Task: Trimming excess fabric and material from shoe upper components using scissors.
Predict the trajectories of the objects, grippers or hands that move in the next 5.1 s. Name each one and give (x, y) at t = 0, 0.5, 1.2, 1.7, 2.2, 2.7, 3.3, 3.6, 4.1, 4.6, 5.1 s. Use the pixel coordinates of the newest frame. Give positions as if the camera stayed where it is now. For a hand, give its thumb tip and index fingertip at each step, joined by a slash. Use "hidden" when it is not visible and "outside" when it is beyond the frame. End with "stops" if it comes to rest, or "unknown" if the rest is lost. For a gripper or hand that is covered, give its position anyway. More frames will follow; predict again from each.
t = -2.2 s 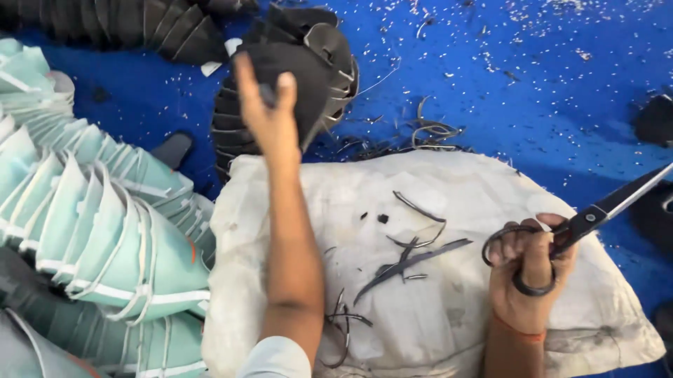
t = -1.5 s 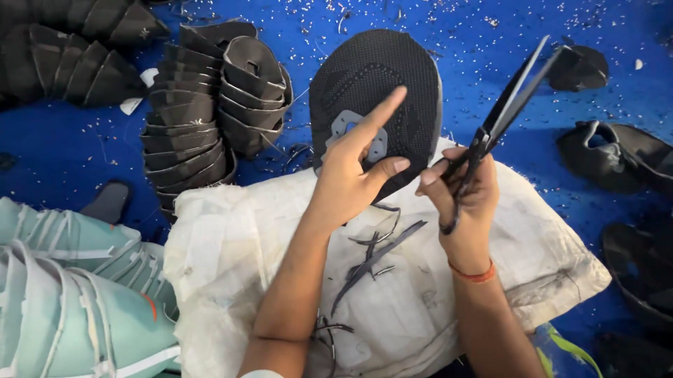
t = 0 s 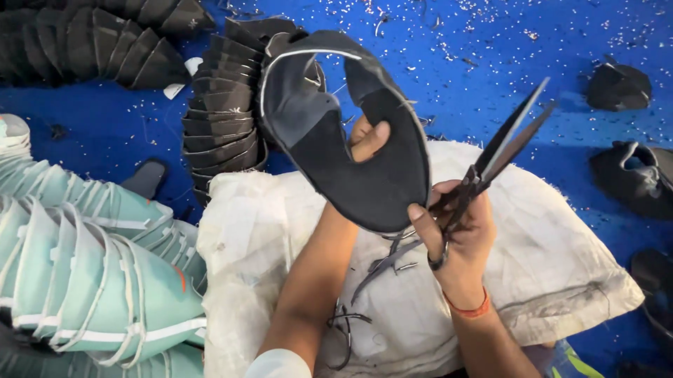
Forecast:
large black-handled scissors: (473, 181) (368, 309) (380, 276) (384, 274) (392, 272) (397, 274) (420, 257) (439, 250) (408, 260) (419, 254) (427, 250)
black mesh shoe upper: (352, 136) (305, 144) (310, 150) (309, 147) (318, 149) (325, 147) (346, 155) (365, 159) (335, 170) (349, 181) (357, 184)
left hand: (386, 127)/(401, 110) (316, 126)/(342, 129) (337, 140)/(356, 141) (341, 142)/(360, 148) (360, 168)/(377, 172) (374, 178)/(388, 177) (390, 188)/(407, 189) (409, 201)/(427, 193) (374, 139)/(386, 117) (389, 137)/(397, 116) (399, 141)/(406, 120)
right hand: (413, 209)/(441, 190) (400, 363)/(350, 317) (373, 328)/(368, 298) (384, 331)/(371, 298) (390, 322)/(382, 299) (406, 326)/(383, 298) (440, 317)/(399, 284) (443, 302)/(417, 277) (433, 305)/(393, 287) (435, 307)/(403, 279) (445, 300)/(409, 272)

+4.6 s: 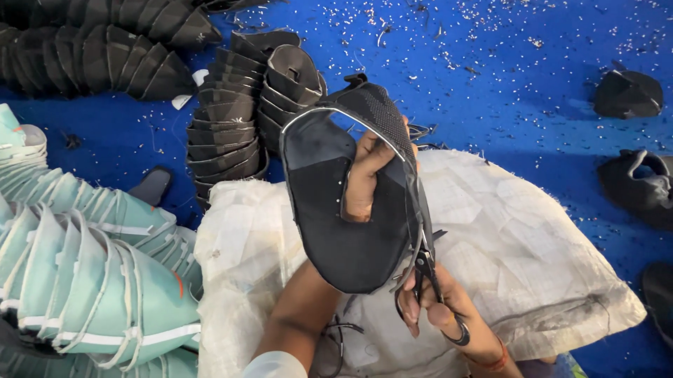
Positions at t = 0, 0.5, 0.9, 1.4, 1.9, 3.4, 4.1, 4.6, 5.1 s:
large black-handled scissors: (423, 258) (430, 255) (439, 253) (458, 248) (469, 259) (553, 211) (527, 211) (491, 176) (459, 145)
black mesh shoe upper: (355, 187) (363, 190) (376, 190) (393, 190) (431, 205) (297, 66) stops
left hand: (392, 144)/(400, 123) (402, 147)/(409, 127) (417, 151)/(423, 130) (431, 156)/(435, 137) (471, 200)/(490, 193) unknown
right hand: (437, 311)/(407, 283) (447, 304)/(414, 276) (460, 309)/(420, 272) (457, 295)/(443, 273) (458, 297)/(454, 273) (505, 225)/(526, 210) (518, 209)/(535, 190) unknown

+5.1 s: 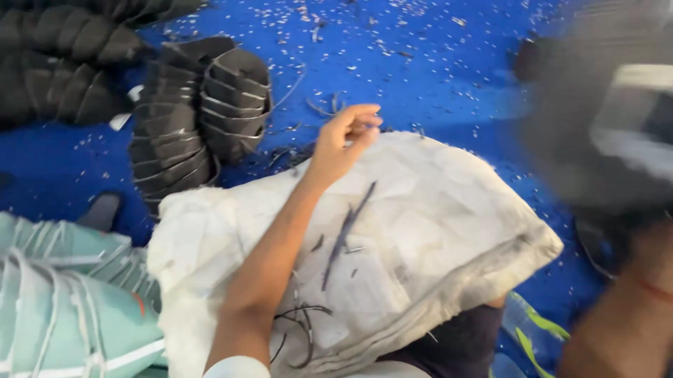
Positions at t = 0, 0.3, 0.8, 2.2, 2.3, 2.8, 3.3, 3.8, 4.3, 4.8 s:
large black-handled scissors: (430, 136) (409, 120) (476, 120) (332, 304) (340, 288) (343, 270) (351, 268) (360, 260) (366, 261) (371, 268)
black mesh shoe upper: (605, 121) (346, 154) (407, 112) (254, 207) (250, 212) (258, 212) (266, 216) (269, 214) (272, 215) (273, 219)
left hand: (370, 130)/(372, 110) (360, 133)/(358, 107) (366, 170)/(368, 129) (271, 122)/(270, 105) (275, 126)/(274, 108) (286, 138)/(283, 114) (297, 141)/(301, 120) (309, 146)/(313, 120) (314, 154)/(325, 130) (326, 166)/(330, 137)
right hand: (582, 166)/(594, 152) (409, 142)/(409, 150) (429, 146)/(444, 128) (371, 338)/(320, 328) (377, 318)/(320, 324) (361, 321)/(332, 301) (374, 314)/(341, 294) (373, 313)/(353, 293) (375, 313)/(361, 293) (373, 314)/(367, 298)

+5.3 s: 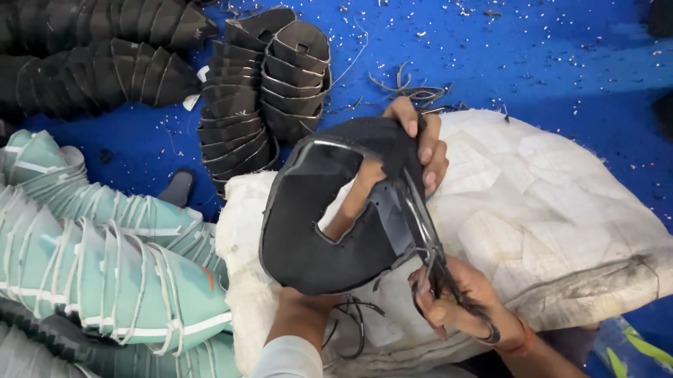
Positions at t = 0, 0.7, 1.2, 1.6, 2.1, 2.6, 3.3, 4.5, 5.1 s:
large black-handled scissors: (432, 255) (412, 274) (414, 274) (419, 273) (424, 271) (431, 270) (434, 219) (425, 184) (414, 193)
black mesh shoe upper: (340, 205) (317, 207) (318, 207) (323, 204) (326, 205) (325, 205) (327, 184) (324, 154) (317, 159)
left hand: (398, 157)/(409, 127) (356, 130)/(367, 129) (366, 135)/(375, 131) (376, 137)/(389, 145) (391, 151)/(402, 145) (399, 146)/(412, 152) (406, 132)/(415, 130) (370, 98)/(401, 97) (366, 104)/(395, 104)
right hand: (443, 309)/(423, 289) (450, 318)/(391, 301) (453, 310)/(398, 305) (439, 328)/(408, 304) (436, 298)/(400, 297) (451, 320)/(416, 301) (469, 253)/(420, 261) (478, 210)/(420, 224) (450, 225)/(417, 231)

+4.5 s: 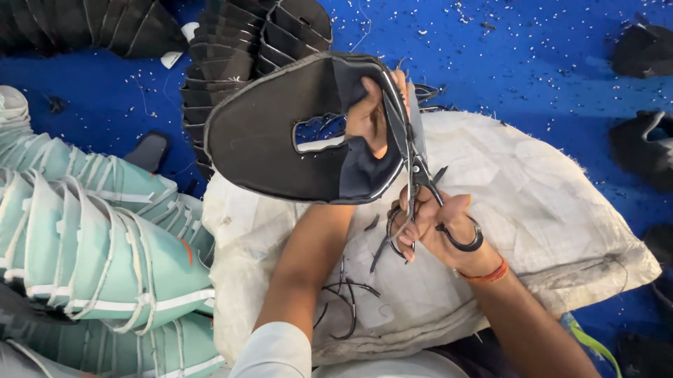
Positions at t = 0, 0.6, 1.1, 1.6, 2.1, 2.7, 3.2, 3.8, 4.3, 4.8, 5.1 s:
large black-handled scissors: (419, 170) (408, 177) (414, 183) (416, 167) (418, 165) (425, 170) (414, 191) (417, 188) (421, 190) (418, 198) (423, 189)
black mesh shoe upper: (310, 130) (306, 133) (302, 126) (310, 128) (306, 128) (311, 130) (296, 119) (304, 119) (306, 124) (328, 121) (328, 111)
left hand: (367, 79)/(397, 84) (366, 83)/(394, 88) (361, 83)/(392, 87) (381, 87)/(405, 96) (378, 87)/(401, 111) (399, 110)/(417, 120) (365, 99)/(389, 107) (388, 118)/(397, 132) (389, 128)/(395, 138) (395, 143)/(408, 151) (394, 130)/(416, 134)
right hand: (468, 198)/(406, 209) (442, 210)/(405, 216) (466, 212)/(399, 225) (468, 202)/(400, 205) (472, 200)/(409, 207) (478, 207)/(414, 210) (450, 227)/(401, 227) (445, 232)/(406, 225) (446, 230)/(412, 225) (416, 244)/(402, 231) (456, 232)/(412, 231)

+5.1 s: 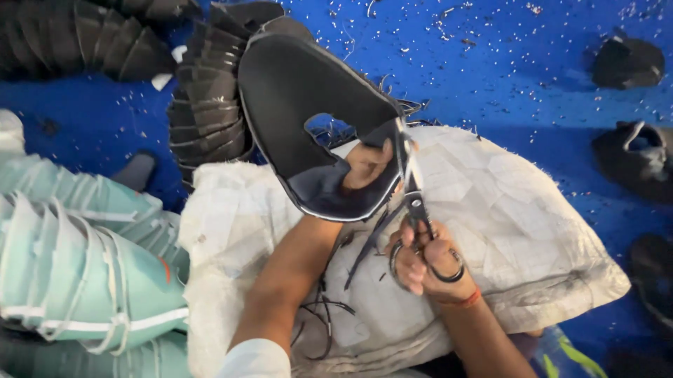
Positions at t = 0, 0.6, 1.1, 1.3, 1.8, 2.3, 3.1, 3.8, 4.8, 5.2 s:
large black-handled scissors: (415, 204) (446, 181) (542, 151) (532, 161) (443, 191) (453, 182) (433, 191) (614, 180) (405, 222) (395, 233)
black mesh shoe upper: (324, 129) (351, 109) (432, 149) (446, 168) (408, 130) (404, 131) (397, 116) (495, 152) (335, 117) (328, 124)
left hand: (387, 148)/(409, 152) (397, 140)/(397, 148) (367, 125)/(368, 93) (410, 171)/(419, 127) (433, 140)/(419, 97) (428, 144)/(411, 101) (415, 142)/(374, 71) (437, 159)/(449, 129) (351, 80)/(372, 90) (350, 95)/(372, 79)
right hand: (448, 245)/(405, 246) (465, 222)/(429, 217) (466, 183)/(489, 141) (460, 181)/(487, 149) (446, 227)/(415, 192) (423, 219)/(421, 201) (406, 212)/(426, 184) (523, 184)/(579, 156) (442, 268)/(386, 238) (430, 285)/(379, 243)

